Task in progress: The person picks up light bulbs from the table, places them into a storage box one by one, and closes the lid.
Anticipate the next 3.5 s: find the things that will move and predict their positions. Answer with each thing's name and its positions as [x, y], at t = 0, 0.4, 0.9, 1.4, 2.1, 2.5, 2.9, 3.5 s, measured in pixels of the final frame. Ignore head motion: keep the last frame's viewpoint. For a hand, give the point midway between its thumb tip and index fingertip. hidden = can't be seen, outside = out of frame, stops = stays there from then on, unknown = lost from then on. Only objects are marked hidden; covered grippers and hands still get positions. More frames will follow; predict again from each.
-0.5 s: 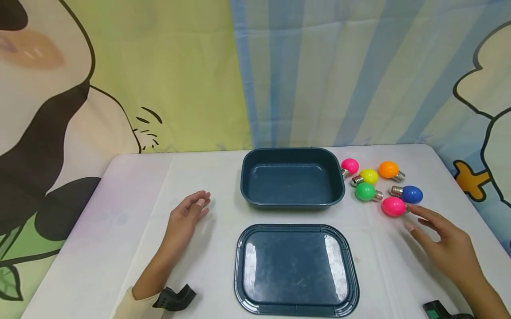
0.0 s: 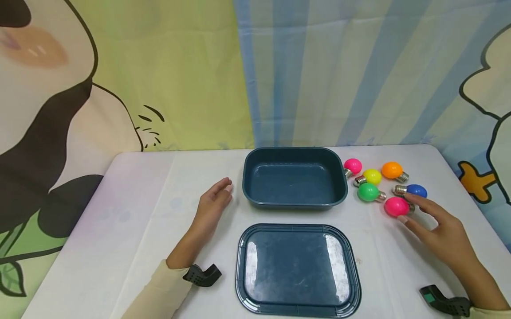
pink light bulb: [397, 206] [397, 206] [399, 208] [400, 207] [395, 193] [386, 182] [376, 173] [352, 162]
left hand: [228, 183] [239, 180] [244, 180] stops
right hand: [404, 207] [399, 208] [396, 209] [396, 208] [393, 193] [383, 183] [373, 174] [349, 163]

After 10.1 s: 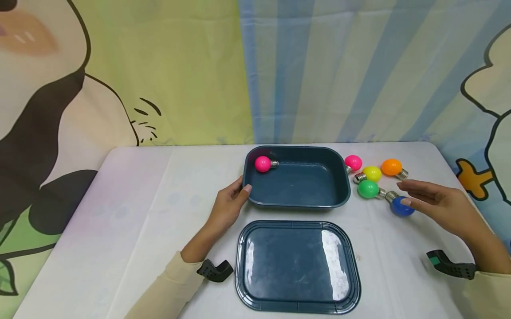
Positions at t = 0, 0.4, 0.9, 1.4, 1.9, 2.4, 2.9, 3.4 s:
blue light bulb: [401, 205] [402, 205] [402, 204] [407, 200] [403, 189] [384, 175] [365, 166] [346, 162]
right hand: [401, 192] [399, 200] [398, 201] [401, 198] [398, 187] [380, 174] [360, 165] [340, 161]

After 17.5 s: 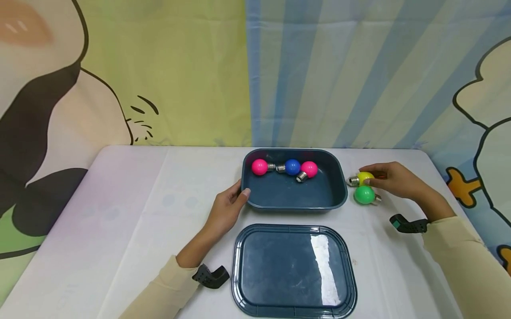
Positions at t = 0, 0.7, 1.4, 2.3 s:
yellow light bulb: [364, 179] [367, 174] [365, 165] [338, 155]
right hand: [362, 177] [366, 172] [364, 163] [338, 151]

